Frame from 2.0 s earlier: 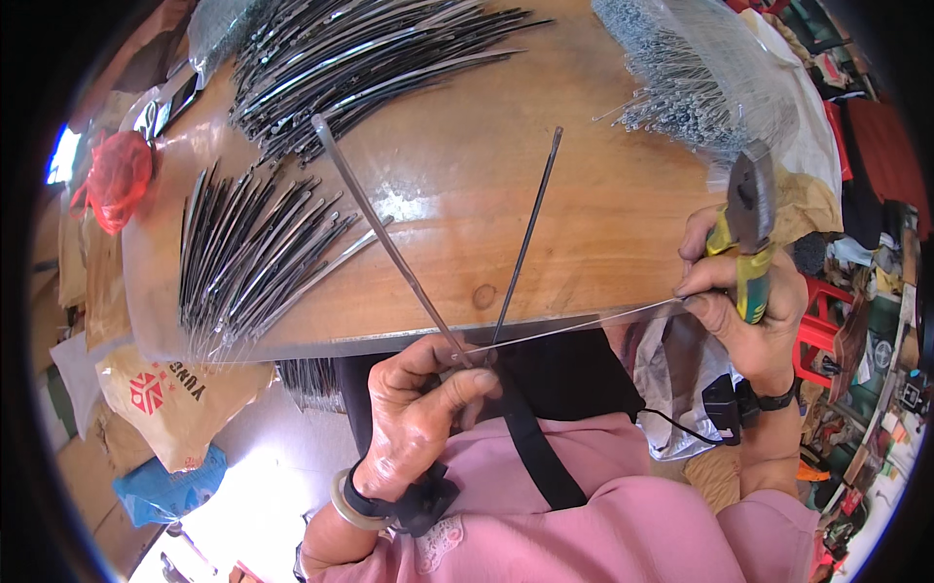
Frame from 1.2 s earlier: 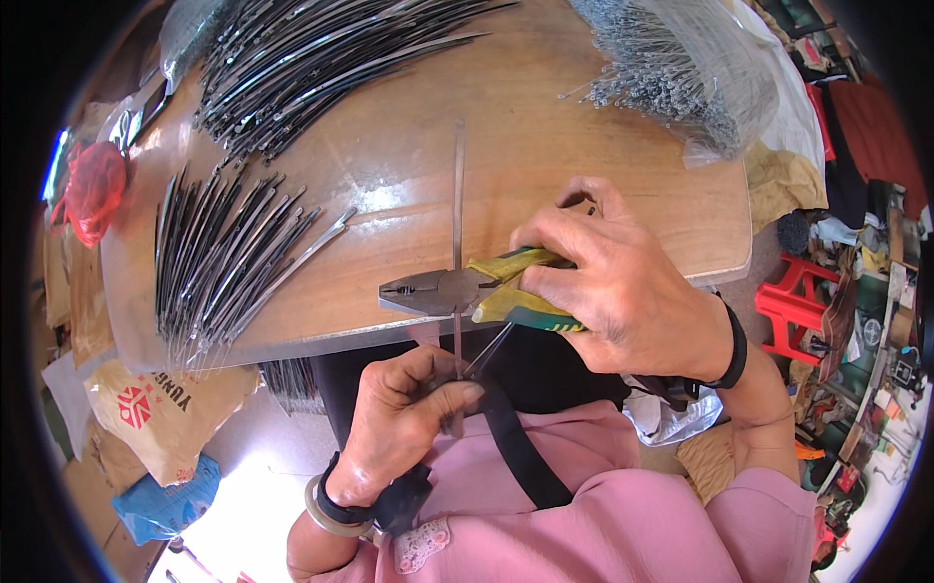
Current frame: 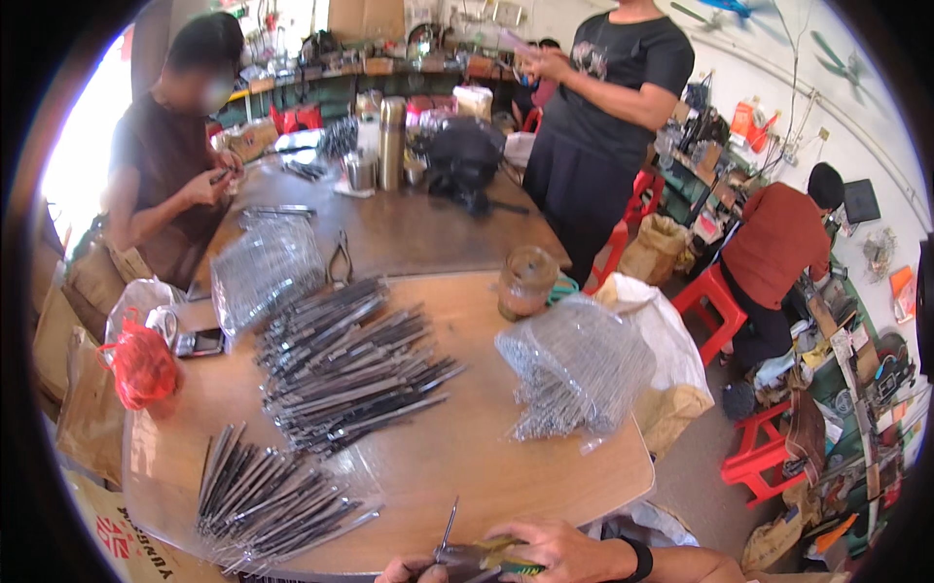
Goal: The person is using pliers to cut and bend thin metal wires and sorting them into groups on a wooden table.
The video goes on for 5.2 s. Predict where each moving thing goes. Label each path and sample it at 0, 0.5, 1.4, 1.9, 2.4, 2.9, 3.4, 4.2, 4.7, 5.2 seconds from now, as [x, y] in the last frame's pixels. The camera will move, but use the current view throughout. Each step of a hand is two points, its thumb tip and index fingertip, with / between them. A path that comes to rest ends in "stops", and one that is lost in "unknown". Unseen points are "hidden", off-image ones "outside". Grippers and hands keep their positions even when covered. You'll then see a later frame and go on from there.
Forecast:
yellow-green handled pliers: [485, 557] [465, 573] [505, 426] [684, 378] [636, 454] [591, 467] [580, 492] [467, 546] outside [530, 553]
hinged dark metal rib: [444, 545] [431, 556] [306, 516] hidden hidden hidden hidden hidden hidden hidden
hinged dark metal rib: hidden hidden hidden hidden [376, 557] [430, 570] [450, 575] [454, 575] [440, 571] [467, 580]
thin silver wire: hidden hidden hidden [586, 432] [627, 439] [520, 553] [504, 558] [480, 572] hidden hidden
left hand: [437, 567]/[439, 564] [421, 576]/[426, 571] [300, 521]/[294, 504] [308, 423]/[307, 413] [376, 569]/[363, 547] outside/[428, 541] outside/[458, 570] outside/[465, 580] outside [461, 577]/[455, 574]
right hand: [508, 582]/[492, 559] outside/[483, 571] [549, 435]/[541, 423] [639, 436]/[641, 417] [636, 485]/[632, 482] [586, 510]/[577, 504] [556, 524]/[554, 517] [518, 549]/[505, 538] [510, 577]/[498, 566] [536, 575]/[537, 561]

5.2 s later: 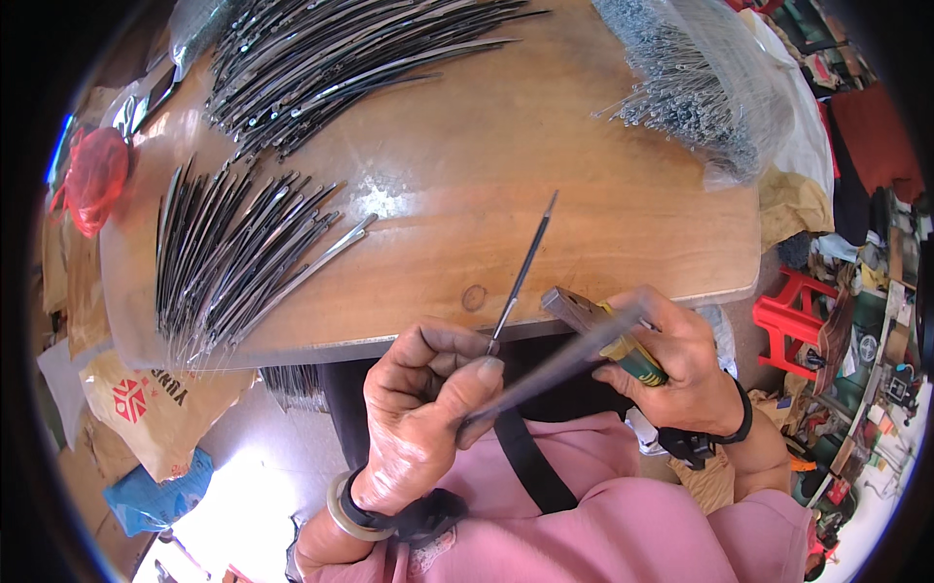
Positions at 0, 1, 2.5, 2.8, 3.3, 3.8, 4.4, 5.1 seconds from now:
yellow-green handled pliers: [601, 329] [523, 256] [659, 50] [624, 43] outside [843, 154] [761, 213] [666, 234]
hinged dark metal rib: [499, 372] [311, 396] hidden hidden hidden hidden hidden hidden
hinged dark metal rib: hidden hidden hidden hidden [319, 11] [362, 114] [464, 327] [488, 343]
thin silver wire: hidden hidden hidden hidden hidden hidden [617, 286] [565, 334]
left hand: [489, 365]/[481, 356] [299, 360]/[282, 362] [250, 112]/[268, 71] [236, 103]/[247, 77] [228, 54]/[256, 19] [188, 96]/[202, 105] [506, 358]/[502, 348] [511, 382]/[511, 373]
right hand: [602, 373]/[608, 348] [566, 305]/[565, 249] [749, 127]/[750, 106] [736, 118]/[731, 87] [731, 40]/outside [797, 178]/[799, 167] [743, 259]/[737, 236] [611, 323]/[607, 303]

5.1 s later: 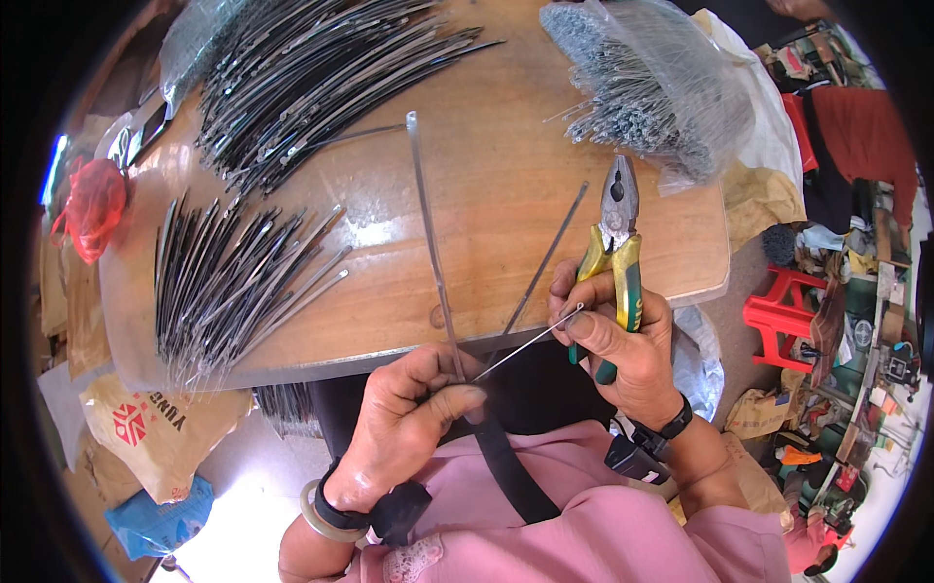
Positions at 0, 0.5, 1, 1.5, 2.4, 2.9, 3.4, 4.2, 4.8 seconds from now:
yellow-green handled pliers: [616, 242] [591, 291] [504, 314] [495, 316] [441, 373] [527, 365] [505, 387] [496, 380] [579, 264]
hinged dark metal rib: [455, 357] [464, 364] [461, 343] [468, 278] [432, 369] [420, 375] [441, 403] [418, 367] [408, 404]
thin silver wire: [525, 344] [522, 368] [504, 364] hidden hidden hidden hidden hidden [462, 379]
left hand: [480, 392]/[478, 384] [480, 401]/[480, 393] [471, 411]/[469, 400] [478, 437]/[475, 446] [465, 416]/[468, 408] [431, 379]/[445, 376] [424, 394]/[426, 396] [430, 418]/[417, 367] [433, 408]/[439, 409]
right hand: [567, 331]/[565, 313] [573, 352]/[575, 333] [567, 353]/[550, 319] [542, 354]/[527, 323] [520, 395]/[493, 372] [531, 438]/[524, 381] [533, 447]/[518, 397] [521, 437]/[509, 398] [556, 342]/[541, 324]

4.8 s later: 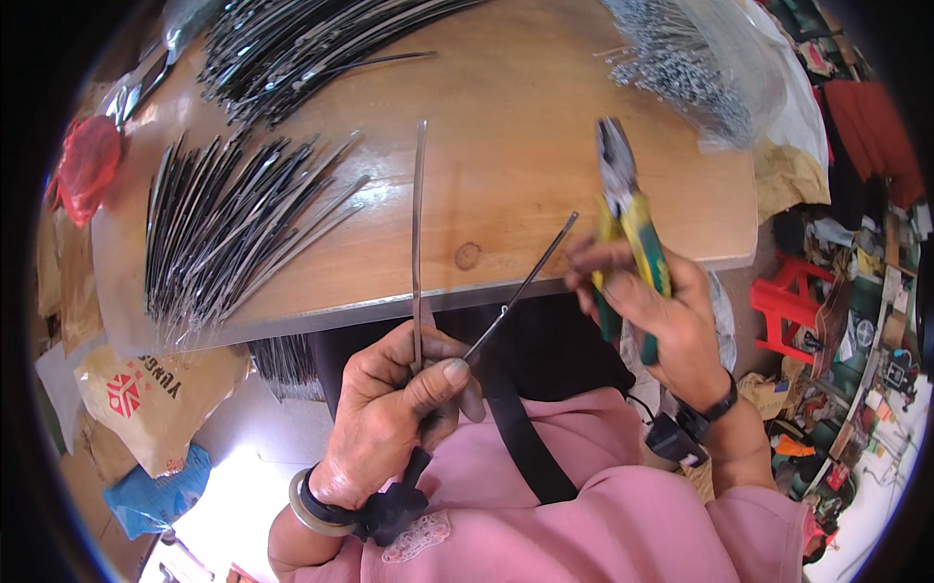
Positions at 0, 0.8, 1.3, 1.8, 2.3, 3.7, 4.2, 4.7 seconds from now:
yellow-green handled pliers: [625, 207] [576, 176] [455, 293] [462, 305] [452, 312] [561, 197] hidden [837, 92]
hinged dark metal rib: [426, 357] [428, 367] [433, 358] [437, 364] [418, 330] hidden hidden hidden
thin silver wire: [489, 329] [487, 337] [491, 345] [479, 365] hidden hidden hidden hidden
left hand: [456, 362]/[461, 363] [462, 361]/[460, 373] [473, 362]/[470, 374] [446, 389]/[466, 351] [453, 337]/[468, 355] [239, 315]/[243, 311] [261, 97]/[263, 63] [249, 104]/[254, 82]
right hand: [600, 288]/[578, 271] [565, 255]/[561, 249] [539, 328]/[519, 293] [549, 332]/[525, 301] [538, 319]/[534, 285] [576, 251]/[568, 188] outside [789, 117]/[800, 106]

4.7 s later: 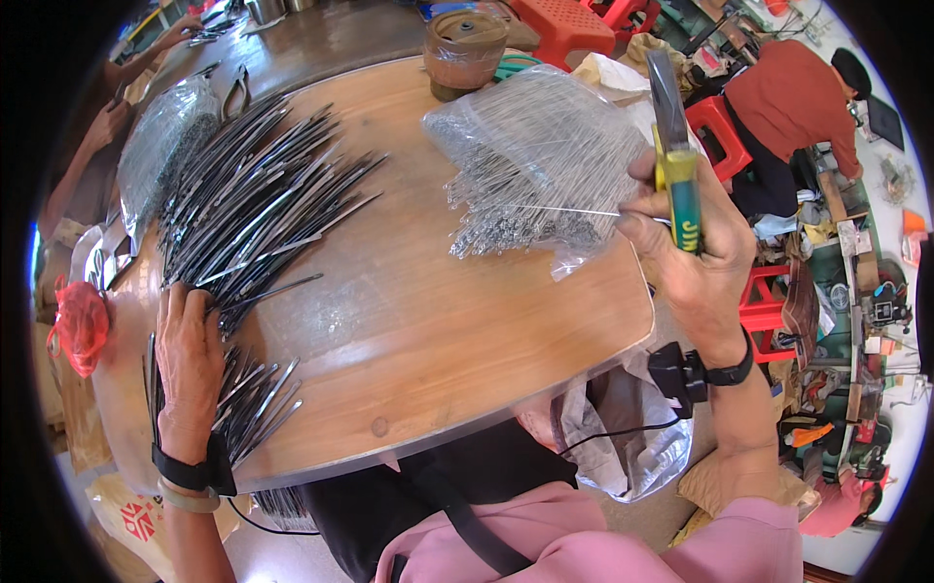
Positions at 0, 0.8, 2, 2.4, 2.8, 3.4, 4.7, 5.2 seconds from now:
yellow-green handled pliers: [676, 157] [593, 326] [548, 315] [567, 328] [536, 363] [403, 433] [377, 454] [342, 226]
hinged dark metal rib: hidden [353, 440] [374, 472] [378, 481] [387, 481] [392, 489] [324, 470] [247, 425]
thin silver wire: [576, 211] hidden [453, 448] [453, 450] [447, 453] [411, 483] hidden hidden
left hand: [209, 313]/[207, 296] [332, 456]/[339, 395] [399, 483]/[389, 477] [403, 496]/[397, 487] [409, 497]/[404, 490] [402, 523]/[403, 478] [315, 467]/[299, 462] [234, 469]/[215, 433]
right hand: [621, 224]/[633, 203] [620, 391]/[606, 397] [540, 410]/[533, 392] [528, 406]/[527, 386] [495, 424]/[509, 400] [476, 443]/[448, 423] [421, 489]/[411, 455] [407, 237]/[392, 227]

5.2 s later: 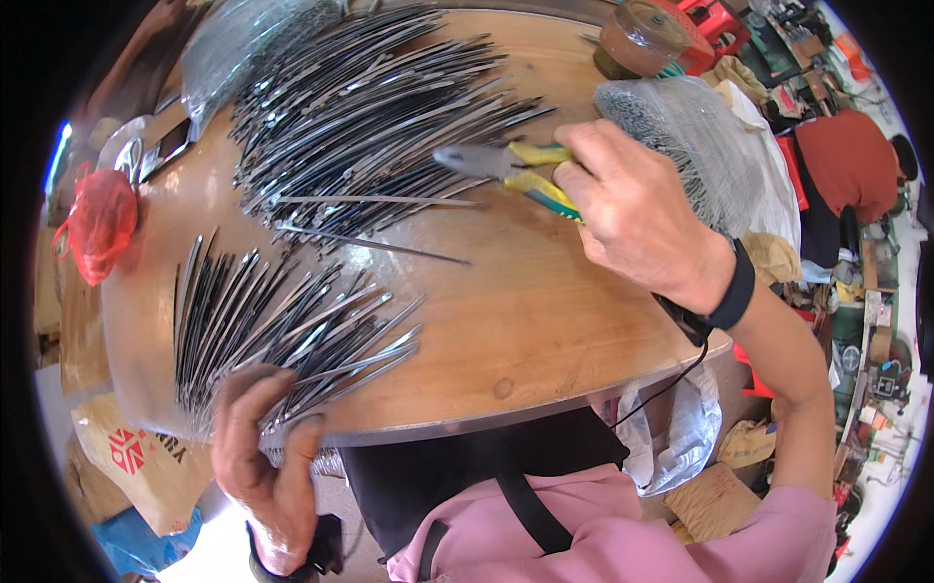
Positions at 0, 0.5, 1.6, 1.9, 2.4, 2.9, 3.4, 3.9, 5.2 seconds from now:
yellow-green handled pliers: [511, 163] [707, 238] [644, 295] [757, 274] [713, 305] [503, 369] [499, 414] [585, 397] [564, 424]
hinged dark metal rib: hidden hidden [308, 323] [438, 437] [456, 435] [460, 430] [483, 437] [490, 438] [500, 447]
thin silver wire: hidden [581, 325] [575, 457] [561, 386] [562, 405] [502, 426] hidden hidden hidden
left hand: [301, 427]/[284, 381] [511, 375]/[524, 342] [305, 373]/[292, 312] [469, 453]/[466, 446] [479, 451]/[482, 443] [482, 467]/[490, 454] [517, 447]/[522, 446] [492, 427]/[501, 424] [500, 440]/[501, 431]
right hand: [582, 197]/[575, 182] [633, 342]/[627, 310] [647, 384]/[626, 361] [697, 349]/[695, 318] [654, 363]/[662, 343] [572, 392]/[564, 371] [561, 422]/[553, 408] [578, 448]/[579, 418] [581, 469]/[576, 431]

